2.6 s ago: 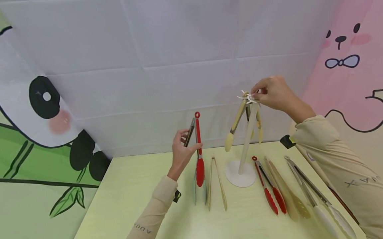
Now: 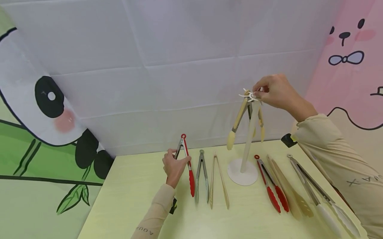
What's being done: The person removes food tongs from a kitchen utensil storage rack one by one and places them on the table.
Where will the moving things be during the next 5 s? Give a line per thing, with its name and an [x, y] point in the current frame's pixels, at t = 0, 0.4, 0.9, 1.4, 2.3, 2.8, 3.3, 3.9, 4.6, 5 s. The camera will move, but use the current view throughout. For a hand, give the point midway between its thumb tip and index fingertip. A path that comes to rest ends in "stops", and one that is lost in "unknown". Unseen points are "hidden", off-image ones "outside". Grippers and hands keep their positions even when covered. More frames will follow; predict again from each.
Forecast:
red-tipped steel tongs: [184, 164] [184, 165] [186, 168] [189, 169] [190, 172] [189, 172] [188, 172] [186, 174] stops
left hand: [179, 153] [179, 156] [179, 157] [181, 160] [181, 162] [181, 163] [180, 165] stops

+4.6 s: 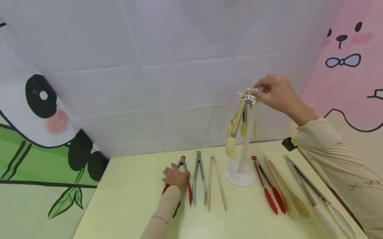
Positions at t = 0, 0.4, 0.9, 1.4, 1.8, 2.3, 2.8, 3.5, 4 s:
yellow-tipped steel tongs: [238, 123] [238, 123] [238, 123] [238, 123] [238, 123] [238, 123] [238, 123] [238, 123] [246, 128]
left hand: [177, 169] [177, 168] [177, 167] [182, 158] [187, 148] [200, 136] [214, 129] [233, 124] [235, 123]

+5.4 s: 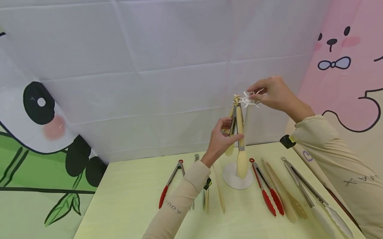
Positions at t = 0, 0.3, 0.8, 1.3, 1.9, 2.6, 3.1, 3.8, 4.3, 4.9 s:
yellow-tipped steel tongs: [239, 134] [238, 136] [235, 138] [230, 141] [221, 146] [209, 152] [199, 155] [188, 159] [177, 161] [169, 165]
left hand: [232, 127] [231, 127] [228, 127] [224, 128] [216, 133] [204, 138] [194, 140] [183, 144] [173, 147] [164, 152]

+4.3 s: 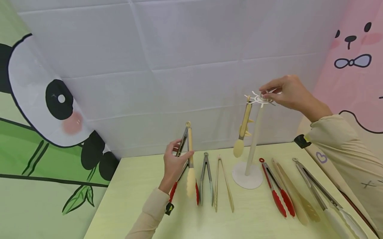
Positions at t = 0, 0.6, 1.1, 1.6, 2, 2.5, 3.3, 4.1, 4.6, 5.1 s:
yellow-tipped steel tongs: [187, 158] [180, 161] [172, 164] [163, 169] [160, 172] [159, 178] [159, 182] [159, 186] stops
left hand: [183, 145] [174, 149] [166, 153] [158, 158] [155, 162] [156, 167] [155, 173] [156, 176] [157, 175] [161, 169]

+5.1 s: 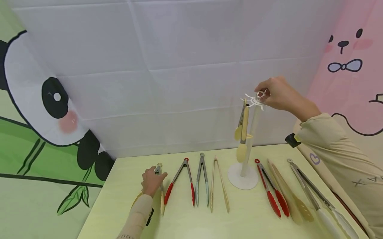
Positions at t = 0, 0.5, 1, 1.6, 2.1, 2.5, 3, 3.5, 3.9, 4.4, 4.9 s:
left hand: [157, 169] [166, 158] [180, 143] [196, 134] [206, 131] [214, 130] [222, 129] [233, 127] [240, 126] [240, 126] [234, 123]

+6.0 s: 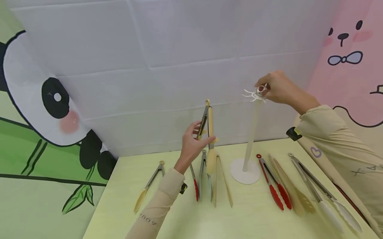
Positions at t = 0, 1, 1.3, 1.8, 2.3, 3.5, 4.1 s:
yellow-tipped steel tongs: [208, 135] [171, 149] [160, 153] [143, 159] [128, 170] [124, 189] [125, 187]
left hand: [203, 128] [167, 140] [157, 143] [139, 150] [124, 161] [120, 182] [121, 181]

